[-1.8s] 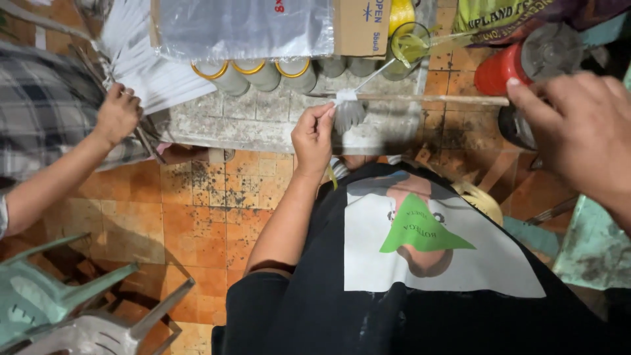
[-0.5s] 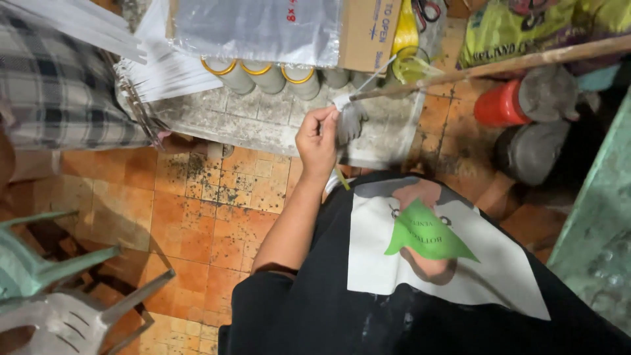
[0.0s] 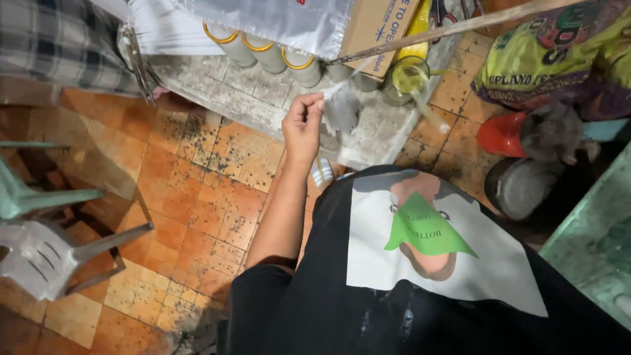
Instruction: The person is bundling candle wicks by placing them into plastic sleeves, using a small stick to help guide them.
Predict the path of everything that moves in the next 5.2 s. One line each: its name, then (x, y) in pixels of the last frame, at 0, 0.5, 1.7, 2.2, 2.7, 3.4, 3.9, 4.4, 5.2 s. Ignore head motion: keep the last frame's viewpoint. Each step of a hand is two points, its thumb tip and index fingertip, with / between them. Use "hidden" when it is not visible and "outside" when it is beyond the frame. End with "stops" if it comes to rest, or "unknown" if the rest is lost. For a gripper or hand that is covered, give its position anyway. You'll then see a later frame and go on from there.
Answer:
bundle of white wicks: (340, 108) (339, 105) (357, 93) (341, 125) (323, 131) (322, 128) (318, 121) (326, 122) (329, 122)
thin metal threading needle: (355, 74) (345, 69) (361, 67) (366, 100) (339, 112) (337, 108) (331, 102) (368, 122) hidden
yellow tying string: hidden hidden hidden (294, 163) (283, 116) (298, 82) (293, 96) (307, 85) (323, 82)
left hand: (319, 101)/(320, 94) (317, 104)/(308, 85) (325, 90)/(323, 80) (325, 91)/(332, 80) (278, 89)/(277, 73) (297, 105)/(293, 97) (384, 134)/(380, 136) (422, 155)/(424, 166) (287, 95)/(286, 100)

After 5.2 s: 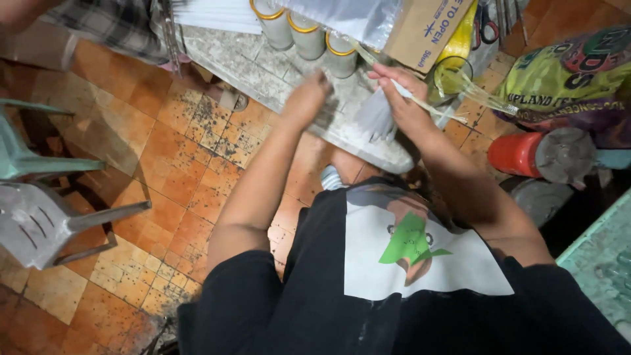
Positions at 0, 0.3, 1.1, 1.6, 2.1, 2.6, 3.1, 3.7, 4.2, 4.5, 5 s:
bundle of white wicks: (378, 111) (379, 112) (384, 111) (385, 108) (384, 111) (384, 113) (388, 120) (390, 123) (394, 126) (397, 124) (394, 113)
yellow tying string: (380, 69) (389, 78) (382, 79) (400, 68) (401, 67) (404, 67) (416, 69) (436, 72) (446, 79) (428, 79) (417, 68)
left hand: (330, 81)/(326, 87) (343, 108)/(344, 105) (393, 54)/(393, 57) (410, 53)/(412, 50) (409, 57)/(409, 47) (407, 64)/(407, 49) (419, 81)/(423, 45) (432, 69)/(435, 64) (447, 74)/(451, 73) (431, 74)/(433, 76) (411, 64)/(409, 61)
right hand: (380, 79)/(374, 67) (381, 79)/(375, 67) (398, 58)/(388, 64) (401, 73)/(396, 75) (399, 75)/(388, 82) (398, 79)/(388, 81) (415, 63)/(415, 57) (439, 63)/(444, 57) (432, 73)/(418, 78) (421, 74)/(421, 74) (421, 71)/(422, 67)

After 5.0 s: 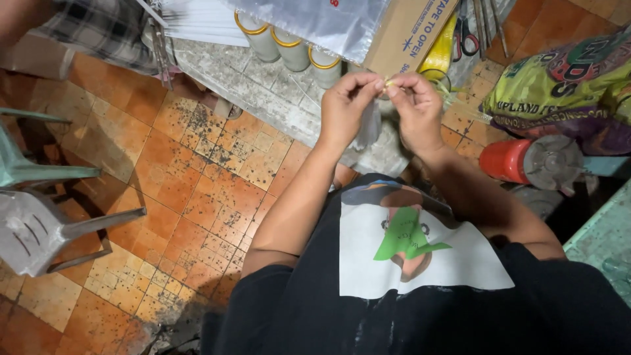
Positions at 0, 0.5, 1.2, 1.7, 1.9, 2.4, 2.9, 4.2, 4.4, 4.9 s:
bundle of white wicks: (368, 126) (363, 126) (361, 123) (361, 124) (362, 124) (366, 125) (362, 124) (367, 124) (365, 123) (328, 127)
yellow tying string: (387, 84) (380, 84) (377, 76) (380, 77) (382, 78) (387, 77) (372, 77) (379, 81) (372, 85) (379, 97)
left hand: (381, 81)/(379, 78) (373, 86)/(375, 87) (372, 80)/(375, 75) (377, 80)/(377, 77) (381, 80)/(380, 76) (379, 80)/(383, 80) (361, 79)/(364, 58) (378, 85)/(377, 81) (365, 87)/(364, 79) (293, 125)/(349, 120)
right hand: (392, 86)/(393, 82) (382, 81)/(382, 81) (387, 73)/(386, 75) (390, 72)/(392, 75) (392, 73)/(393, 75) (394, 76)/(396, 65) (367, 84)/(372, 80) (391, 65)/(394, 64) (379, 72)/(380, 73) (333, 165)/(331, 165)

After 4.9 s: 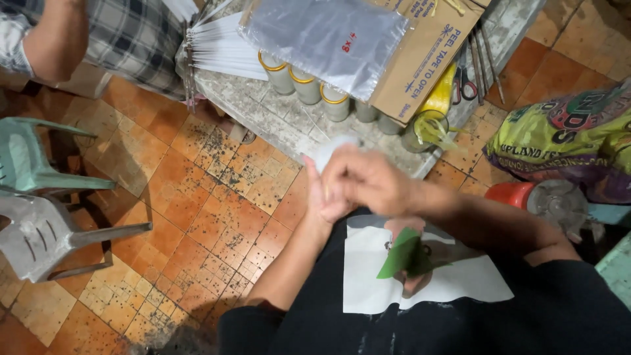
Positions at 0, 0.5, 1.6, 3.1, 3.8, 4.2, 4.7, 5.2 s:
bundle of white wicks: (330, 156) (292, 92) outside outside (349, 19) stops
yellow tying string: (379, 134) (385, 146) (442, 33) (433, 23) (433, 23) hidden hidden hidden
yellow tying string: hidden hidden hidden hidden hidden hidden (440, 141) (458, 138)
left hand: (301, 154)/(353, 152) (284, 95)/(311, 75) outside (377, 110)/(386, 93) (303, 208)/(302, 201) (318, 195)/(319, 186) (376, 167)/(379, 162) (440, 146)/(454, 133)
right hand: (333, 190)/(331, 190) (409, 168)/(409, 164) (457, 41)/(459, 32) (344, 46)/(336, 15) (317, 181)/(306, 136) (359, 199)/(360, 173) (437, 165)/(454, 156) (454, 151)/(457, 143)

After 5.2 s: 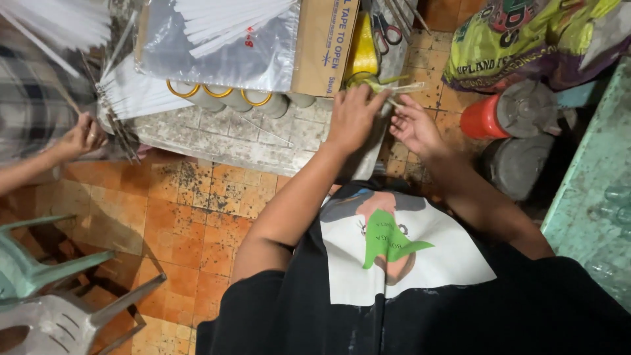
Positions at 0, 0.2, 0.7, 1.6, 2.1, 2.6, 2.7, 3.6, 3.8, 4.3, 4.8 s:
thin metal threading needle: (262, 128) (262, 128) (262, 128) (262, 128) (262, 128) (262, 128) (262, 128) (255, 132) (262, 127) (272, 163) (293, 151)
yellow tying string: (396, 95) (395, 85) (358, 57) (309, 134) (263, 159) (289, 189) (286, 191) (243, 214) (245, 214) (219, 199) (242, 160)
left hand: (379, 111)/(387, 94) (389, 99)/(390, 95) (304, 31)/(311, 36) (307, 141)/(300, 119) (263, 165)/(263, 146) (285, 192)/(284, 188) (280, 193)/(279, 190) (245, 215)/(243, 213) (246, 219)/(245, 217) (231, 187)/(229, 184) (256, 144)/(254, 140)
right hand: (399, 108)/(400, 98) (394, 100)/(396, 86) (394, 93)/(389, 90) (319, 120)/(314, 113) (289, 184)/(287, 182) (295, 182)/(295, 182) (292, 182)/(292, 180) (274, 146)/(272, 140) (288, 137)/(285, 132) (291, 175)/(285, 169) (311, 182)/(310, 168)

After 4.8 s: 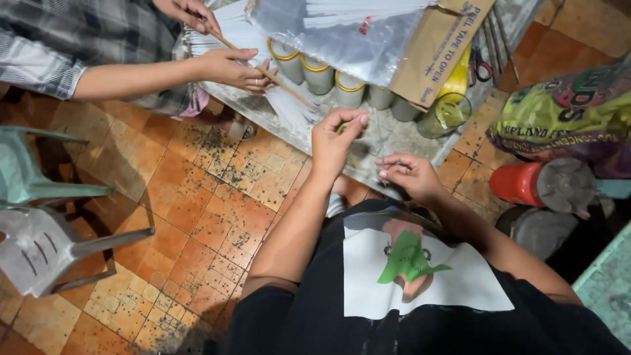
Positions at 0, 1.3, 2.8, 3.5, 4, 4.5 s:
thin metal threading needle: (378, 138) (353, 151) (272, 166) (312, 115) (332, 108) (328, 111)
yellow tying string: (343, 126) (331, 149) (307, 219) (328, 195) (340, 188) (328, 173)
long wooden stick: (258, 69) (258, 69) (284, 74) (321, 122) (379, 117) (374, 121)
bundle of white wicks: (288, 99) (288, 99) (295, 92) (368, 136) (390, 138) (393, 138)
left hand: (365, 115)/(362, 111) (337, 131)/(336, 124) (271, 179)/(272, 164) (297, 137)/(301, 127) (317, 120)/(323, 113) (321, 119)/(315, 101)
right hand: (381, 174)/(382, 161) (369, 169)/(366, 158) (327, 61)/(330, 63) (408, 121)/(401, 119) (428, 133)/(425, 128) (424, 130)/(424, 128)

